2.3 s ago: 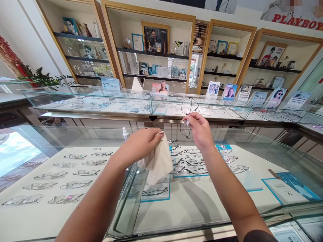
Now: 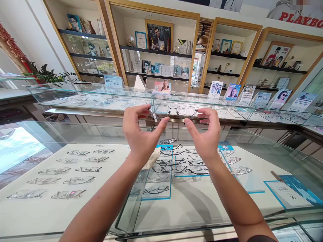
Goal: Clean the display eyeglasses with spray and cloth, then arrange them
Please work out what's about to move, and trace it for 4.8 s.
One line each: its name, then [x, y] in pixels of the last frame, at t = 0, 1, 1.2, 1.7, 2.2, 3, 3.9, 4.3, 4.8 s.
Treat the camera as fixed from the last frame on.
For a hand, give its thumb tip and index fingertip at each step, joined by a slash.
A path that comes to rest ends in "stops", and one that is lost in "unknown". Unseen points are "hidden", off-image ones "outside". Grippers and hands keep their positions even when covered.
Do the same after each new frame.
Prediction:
left hand: [166, 118]/[151, 107] [165, 117]/[153, 106] [165, 117]/[153, 107] [166, 118]/[154, 108] [165, 117]/[154, 107] [167, 117]/[158, 110] [169, 119]/[155, 112] [169, 119]/[156, 111] [163, 115]/[154, 106]
right hand: [186, 120]/[197, 113] [187, 118]/[196, 109] [187, 118]/[194, 110] [187, 119]/[191, 109] [188, 118]/[195, 108] [191, 119]/[196, 105] [189, 118]/[191, 108] stops

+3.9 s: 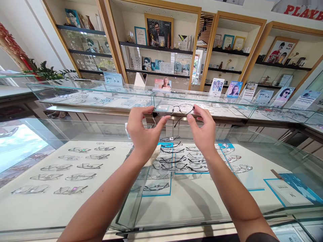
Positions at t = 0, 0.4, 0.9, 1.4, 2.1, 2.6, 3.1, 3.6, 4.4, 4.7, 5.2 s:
thin dark metal-frame eyeglasses: [176, 110] [175, 110] [173, 106] [173, 106] [172, 107] [171, 108] [171, 108] [172, 111] [175, 118] [178, 122] [179, 127]
left hand: [169, 116]/[155, 110] [169, 116]/[156, 108] [163, 112]/[153, 103] [163, 113]/[153, 104] [164, 114]/[151, 102] [167, 118]/[148, 106] [166, 116]/[153, 103] [168, 116]/[156, 105] [177, 127]/[169, 113] [178, 128]/[172, 110] [178, 130]/[172, 108]
right hand: [189, 116]/[192, 105] [188, 116]/[191, 107] [188, 117]/[191, 105] [187, 117]/[191, 103] [184, 121]/[187, 102] [195, 112]/[192, 107] [194, 111]/[192, 109] [193, 112]/[188, 110] [182, 123]/[182, 126] [182, 123]/[182, 127] [181, 126]/[180, 128]

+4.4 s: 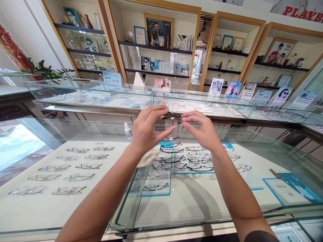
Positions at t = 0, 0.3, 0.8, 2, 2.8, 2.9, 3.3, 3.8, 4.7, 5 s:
thin dark metal-frame eyeglasses: [174, 118] [177, 122] [179, 127] [200, 136] [200, 142] [199, 142] [199, 144] [199, 144] hidden hidden
black round-frame eyeglasses: [173, 167] [173, 167] [173, 167] [173, 167] [173, 167] [173, 167] [173, 167] [176, 162] [172, 138] [175, 139]
left hand: [176, 127]/[169, 113] [177, 128]/[172, 110] [178, 130]/[171, 108] [199, 135]/[196, 136] [197, 143]/[196, 142] [197, 143]/[196, 142] [186, 151]/[184, 153] [173, 166]/[172, 169] [173, 139]/[170, 140] [175, 142]/[173, 143]
right hand: [182, 123]/[181, 126] [182, 123]/[182, 126] [181, 126]/[180, 128] [222, 130]/[222, 135] [218, 131]/[219, 135] [218, 132]/[218, 135] [216, 135]/[216, 137] [214, 138]/[215, 140] [182, 146]/[185, 147] [179, 146]/[183, 148]

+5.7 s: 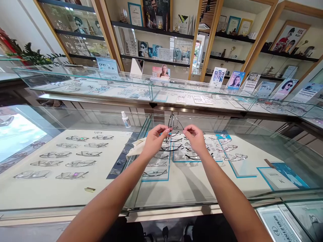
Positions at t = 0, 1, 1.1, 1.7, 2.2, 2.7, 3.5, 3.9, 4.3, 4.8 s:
black round-frame eyeglasses: [173, 128] [179, 137] [178, 137] [172, 137] [172, 135] [178, 130] [186, 129] [188, 127] [198, 121] [193, 119]
small white spray bottle: [126, 120] [126, 120] [126, 120] [126, 120] [126, 120] [126, 120] [126, 120] [122, 117] [147, 106] [155, 115]
left hand: [171, 129]/[170, 131] [179, 137]/[177, 138] [178, 136]/[176, 138] [164, 126]/[162, 128] [162, 124]/[160, 126] [174, 134]/[173, 136] [132, 115]/[119, 110] [131, 119]/[127, 117] [134, 83]/[150, 106] [144, 85]/[154, 120]
right hand: [183, 131]/[184, 133] [179, 131]/[179, 133] [179, 131]/[180, 135] [181, 130]/[185, 135] [186, 127]/[190, 130] [171, 141]/[170, 135] [179, 135]/[176, 131] [182, 132]/[179, 131] [197, 123]/[193, 125] [192, 119]/[188, 123]

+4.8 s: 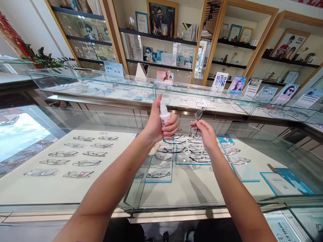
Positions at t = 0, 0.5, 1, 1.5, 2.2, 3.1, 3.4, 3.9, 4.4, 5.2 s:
black round-frame eyeglasses: [197, 122] [183, 112] [178, 116] [176, 117] [187, 109] stops
beige cleaning cloth: [154, 147] [154, 147] [154, 147] [154, 147] [154, 147] [154, 147] [154, 147] [154, 147] [154, 147] [157, 135]
small white spray bottle: [165, 117] [144, 104] [163, 108] [168, 110] [175, 120] [159, 98] [150, 108] [143, 119] stops
left hand: [157, 89]/[164, 121] [144, 86]/[157, 118] [164, 97]/[167, 120] [169, 102]/[169, 121] [180, 111]/[174, 129] [151, 106]/[150, 109] [149, 116]/[146, 116] [145, 127]/[141, 124] [141, 119]/[132, 112] unknown
right hand: [197, 121]/[193, 125] [183, 110]/[181, 118] [178, 116]/[174, 122] [177, 117]/[173, 124] [189, 107]/[184, 110] stops

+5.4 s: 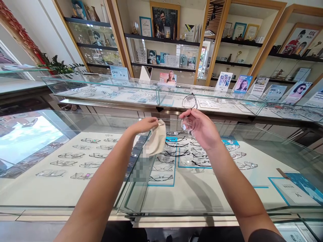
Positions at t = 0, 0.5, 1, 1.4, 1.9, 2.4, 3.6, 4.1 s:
black round-frame eyeglasses: [189, 113] [184, 116] [179, 120] [178, 120] [178, 122] [176, 123] [177, 123] [178, 127]
beige cleaning cloth: [155, 140] [162, 131] [166, 126] [172, 122] [173, 124] [170, 125] [174, 120] [172, 126]
left hand: [159, 125]/[156, 127] [163, 103]/[157, 112] [167, 103]/[159, 111] [175, 110]/[173, 116] [176, 113]/[167, 109] [179, 112]/[174, 119] [173, 108]/[176, 119] [180, 121]/[177, 122]
right hand: [191, 110]/[185, 116] [186, 114]/[181, 120] [181, 118]/[176, 124] [178, 118]/[175, 125] [176, 121]/[173, 128] [175, 123]/[174, 131] [178, 123]/[174, 125] [179, 128]/[179, 137]

